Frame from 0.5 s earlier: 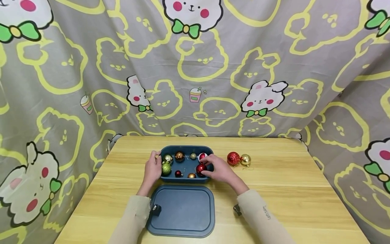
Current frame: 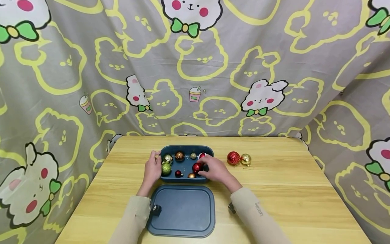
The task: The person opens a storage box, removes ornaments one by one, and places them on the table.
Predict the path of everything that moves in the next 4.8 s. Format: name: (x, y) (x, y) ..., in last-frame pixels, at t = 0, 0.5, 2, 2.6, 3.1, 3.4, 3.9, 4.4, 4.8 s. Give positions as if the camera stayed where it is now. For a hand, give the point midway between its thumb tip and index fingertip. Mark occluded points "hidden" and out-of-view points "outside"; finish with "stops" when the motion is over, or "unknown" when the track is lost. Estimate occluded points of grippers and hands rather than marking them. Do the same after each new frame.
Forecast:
smooth shiny red ball ornament: (197, 168) (197, 169) (198, 168) (199, 163) (202, 160) (204, 159) (208, 158) (216, 156) (226, 156)
right hand: (198, 170) (196, 170) (196, 170) (198, 165) (201, 162) (203, 161) (208, 159) (217, 158) (226, 157)

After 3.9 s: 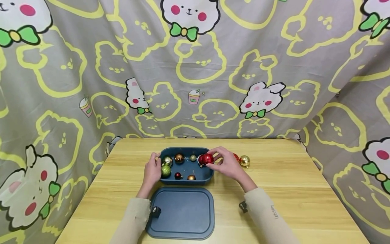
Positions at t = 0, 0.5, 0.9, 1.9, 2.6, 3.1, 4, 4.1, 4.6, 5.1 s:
smooth shiny red ball ornament: (207, 159) (215, 158) (225, 157) (252, 156) (258, 156) (258, 157) (255, 159) stops
right hand: (207, 161) (216, 159) (225, 158) (253, 156) (259, 156) (259, 158) (257, 160) stops

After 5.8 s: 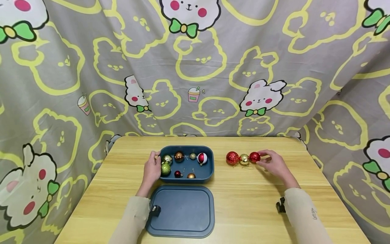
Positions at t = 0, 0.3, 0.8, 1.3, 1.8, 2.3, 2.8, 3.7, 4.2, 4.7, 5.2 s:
right hand: (259, 159) (259, 158) (261, 157) (251, 153) (229, 152) (213, 153) (203, 156) (199, 163) stops

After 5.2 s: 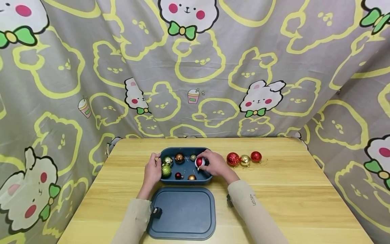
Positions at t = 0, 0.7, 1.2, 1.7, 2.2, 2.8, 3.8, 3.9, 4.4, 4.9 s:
red and white ball ornament: (200, 162) (200, 160) (204, 157) (208, 155) (216, 153) (229, 151) (258, 150) (259, 150) (267, 152) (270, 156)
right hand: (198, 164) (199, 162) (202, 159) (207, 157) (215, 154) (229, 152) (258, 151) (260, 151) (268, 152) (270, 156)

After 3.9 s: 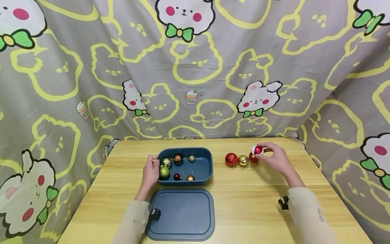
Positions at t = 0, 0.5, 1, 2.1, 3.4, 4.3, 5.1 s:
red and white ball ornament: (257, 150) (265, 152) (268, 156) (266, 158) (265, 161) stops
right hand: (258, 151) (266, 152) (268, 156) (267, 160) (266, 162) (273, 154) (254, 146)

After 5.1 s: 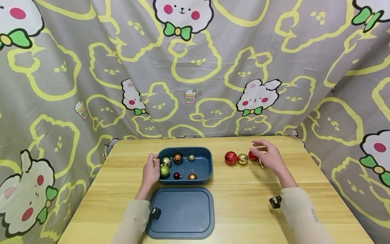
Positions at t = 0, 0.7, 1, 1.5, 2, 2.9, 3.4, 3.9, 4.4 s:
shiny copper ball ornament: (177, 159) (177, 159) (177, 159) (177, 159) (177, 159) (176, 162) (178, 162) (181, 158) (194, 154)
right hand: (253, 145) (222, 149) (211, 151) (193, 153) (179, 155) (174, 163) (175, 162) (178, 158) (192, 154)

